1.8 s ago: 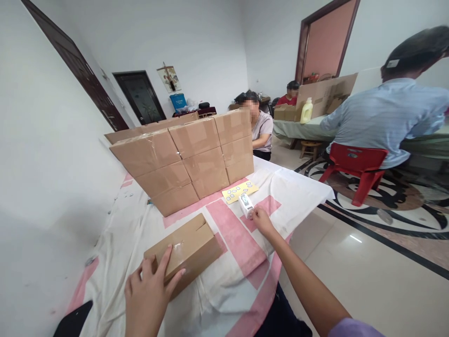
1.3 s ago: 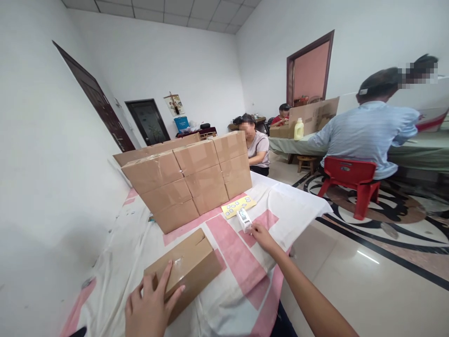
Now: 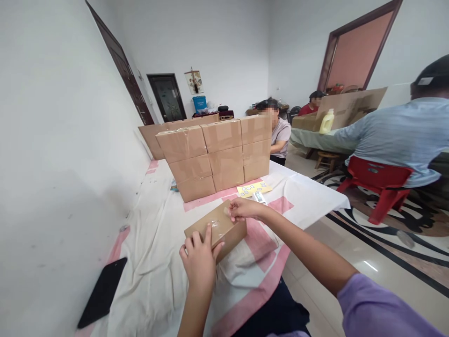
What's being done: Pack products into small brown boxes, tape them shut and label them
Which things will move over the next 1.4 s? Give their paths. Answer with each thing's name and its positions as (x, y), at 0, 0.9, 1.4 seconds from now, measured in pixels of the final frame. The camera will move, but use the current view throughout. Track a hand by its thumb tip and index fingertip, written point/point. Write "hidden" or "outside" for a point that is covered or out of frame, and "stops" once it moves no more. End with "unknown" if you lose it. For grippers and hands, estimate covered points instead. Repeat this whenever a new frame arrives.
right hand: (234, 218)/(232, 215) (223, 218)/(222, 203) (248, 234)/(243, 217)

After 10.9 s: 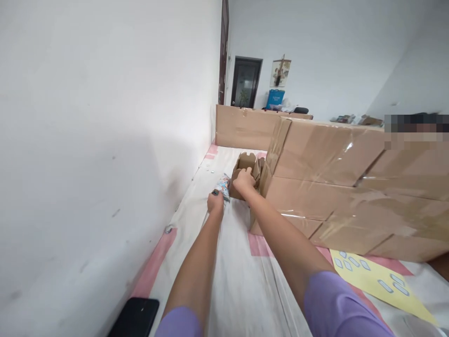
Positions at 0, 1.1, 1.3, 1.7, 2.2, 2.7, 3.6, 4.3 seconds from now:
small brown cardboard box: (245, 174) outside outside outside outside outside outside outside
blue and patterned snack bag: hidden outside outside outside outside (218, 332) (224, 207) (224, 207)
right hand: (234, 181)/(240, 171) outside unknown

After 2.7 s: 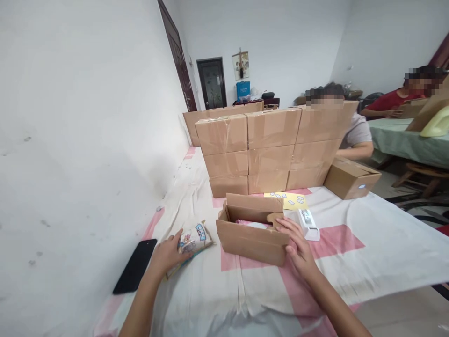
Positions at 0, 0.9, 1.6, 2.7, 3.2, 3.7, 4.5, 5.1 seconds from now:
small brown cardboard box: (253, 230) (252, 223) (252, 231) (251, 232) (249, 232) (249, 231) (246, 236) (246, 238)
blue and patterned snack bag: (191, 242) (196, 187) stops
left hand: (190, 251)/(183, 232) (219, 241)/(228, 229) (244, 241)/(241, 219) (244, 241)/(240, 220) (243, 241)/(239, 220) (243, 241)/(239, 220) (248, 250)/(244, 231) (248, 250)/(244, 230)
right hand: (285, 246)/(276, 229) (285, 237)/(273, 224) (307, 223)/(302, 214) (307, 222)/(308, 224) (308, 231)/(305, 234) (310, 236)/(307, 239) (263, 231)/(264, 233) (256, 236)/(251, 210)

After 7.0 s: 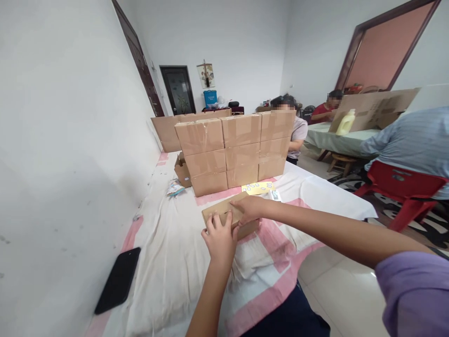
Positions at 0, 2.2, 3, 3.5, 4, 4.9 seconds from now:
small brown cardboard box: (232, 217) (297, 163) stops
small brown cardboard box: (182, 170) hidden (185, 165) (157, 163) (217, 229) (217, 229)
blue and patterned snack bag: (176, 189) (176, 189) (168, 181) (155, 189) (110, 226) (207, 194)
left hand: (234, 227)/(230, 213) (185, 225)/(179, 222) (170, 186)/(164, 184) (165, 189)/(162, 189) (110, 246)/(103, 233) (191, 193)/(185, 191)
right hand: (239, 228)/(231, 205) (292, 163)/(307, 153) (173, 170)/(175, 164) (165, 176)/(156, 171) (250, 202)/(250, 205) (255, 209)/(256, 212)

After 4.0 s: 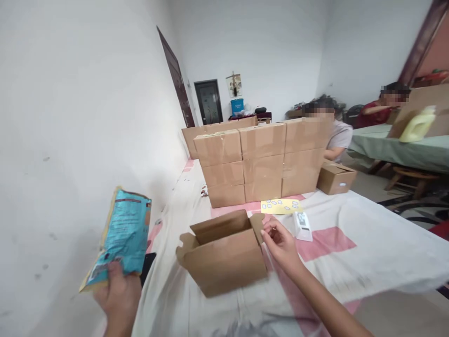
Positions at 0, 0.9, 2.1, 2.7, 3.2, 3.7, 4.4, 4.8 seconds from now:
small brown cardboard box: (223, 255) (237, 249) (238, 242) (235, 244) (232, 242) (227, 246) stops
blue and patterned snack bag: (122, 238) (216, 213) (234, 253) hidden hidden hidden hidden hidden
left hand: (118, 258)/(118, 242) (199, 210)/(196, 206) (207, 267)/(211, 266) (202, 255)/(203, 234) (227, 263)/(224, 240) (225, 262)/(223, 240) stops
right hand: (263, 230)/(264, 234) (271, 238)/(272, 242) (261, 258)/(254, 240) (251, 237)/(250, 211) (318, 219)/(310, 221) (303, 223)/(306, 223) (303, 230)/(310, 235) (303, 235)/(308, 240)

